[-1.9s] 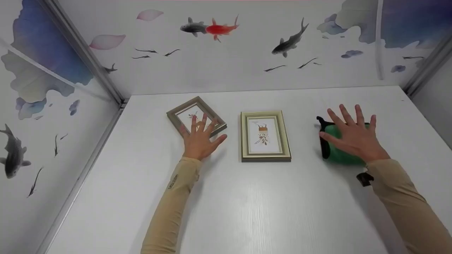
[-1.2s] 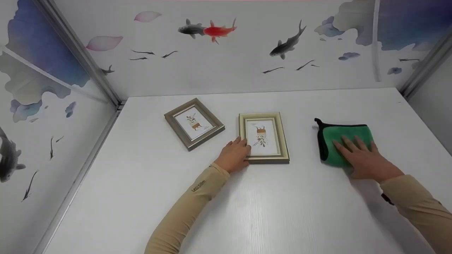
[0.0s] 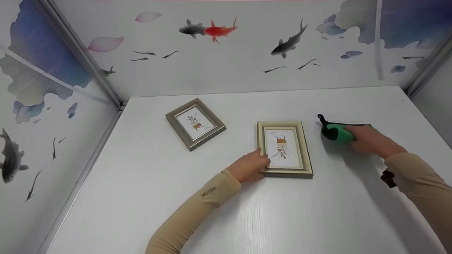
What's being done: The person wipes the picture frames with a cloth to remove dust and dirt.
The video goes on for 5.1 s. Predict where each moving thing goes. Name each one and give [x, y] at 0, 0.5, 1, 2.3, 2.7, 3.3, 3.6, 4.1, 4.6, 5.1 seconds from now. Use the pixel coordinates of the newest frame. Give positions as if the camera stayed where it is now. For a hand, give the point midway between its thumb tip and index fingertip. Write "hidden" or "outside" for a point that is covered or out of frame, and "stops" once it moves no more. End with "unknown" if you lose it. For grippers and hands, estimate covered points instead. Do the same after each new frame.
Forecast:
light gold picture frame: [284, 149] [290, 156] stops
green cloth with black trim: [345, 133] [344, 110] [298, 121] [277, 121] [306, 120] [275, 121] [268, 123] [293, 118] [306, 131] [272, 130]
left hand: [267, 170] [274, 178] stops
right hand: [349, 139] [346, 107] [300, 125] [281, 127] [302, 128] [273, 127] [268, 130] [296, 127] [297, 143] [272, 141]

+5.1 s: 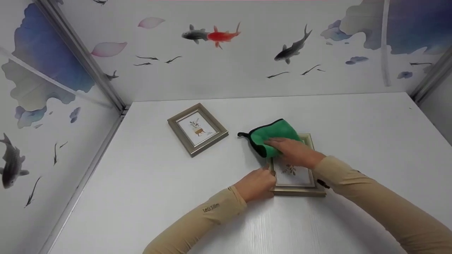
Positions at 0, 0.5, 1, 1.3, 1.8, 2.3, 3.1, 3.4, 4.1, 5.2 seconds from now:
green cloth with black trim: [275, 138] [301, 136] [308, 141] [279, 137] [280, 138] [304, 132] [327, 162] [331, 172] [320, 137] [322, 173]
right hand: [275, 148] [300, 147] [301, 149] [276, 149] [283, 149] [310, 142] [323, 168] [326, 181] [316, 136] [324, 188]

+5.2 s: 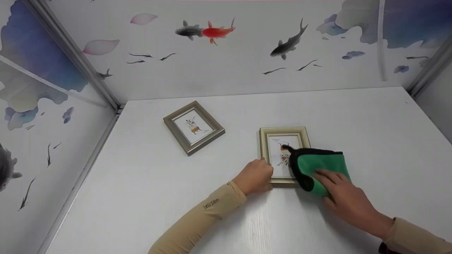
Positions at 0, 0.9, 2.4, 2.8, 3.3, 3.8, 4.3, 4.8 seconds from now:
green cloth with black trim: [319, 169] [309, 132] [310, 141] [307, 134] [281, 135] [278, 139] [305, 136] [283, 145]
right hand: [322, 185] [305, 141] [304, 150] [300, 145] [275, 146] [282, 152] [301, 148] [278, 160]

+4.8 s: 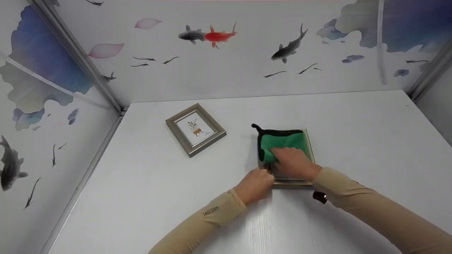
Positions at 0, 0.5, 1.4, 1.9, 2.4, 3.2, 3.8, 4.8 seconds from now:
green cloth with black trim: [283, 147] [284, 153] [288, 156] [296, 159] [310, 161] [282, 169] [304, 172] [305, 172]
left hand: [269, 184] [270, 183] [269, 183] [256, 145] [268, 135] stops
right hand: [278, 161] [286, 166] [282, 167] [296, 176] [302, 175] [283, 182] [293, 185] [303, 185]

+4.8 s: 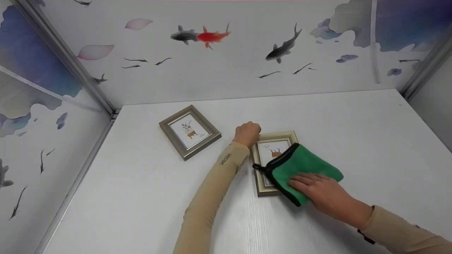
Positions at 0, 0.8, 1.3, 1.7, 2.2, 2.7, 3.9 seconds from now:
green cloth with black trim: [302, 174] [277, 196] [286, 198] [324, 196] [283, 199] [279, 190] [277, 184]
right hand: [300, 187] [272, 214] [288, 212] [316, 209] [279, 213] [273, 198] [277, 191]

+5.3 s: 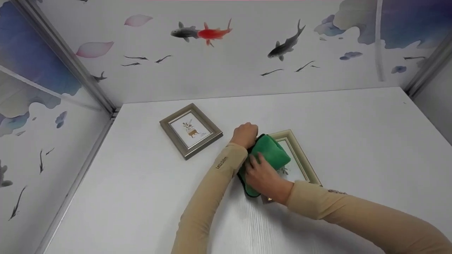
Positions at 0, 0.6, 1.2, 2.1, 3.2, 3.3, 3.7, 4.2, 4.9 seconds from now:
light gold picture frame: [283, 163] [285, 162] [286, 160] [286, 159] [290, 168] [293, 173] [290, 176] [286, 168] [284, 163]
green cloth with black trim: [265, 162] [276, 189] [267, 157] [298, 188] [337, 134] [332, 129] [317, 123] [290, 115] [281, 127]
left hand: [258, 137] [259, 137] [257, 136] [259, 142] [282, 197] [280, 199] [267, 193] [259, 175] [261, 167]
right hand: [254, 176] [279, 213] [263, 179] [293, 200] [343, 136] [339, 133] [324, 125] [298, 118] [277, 135]

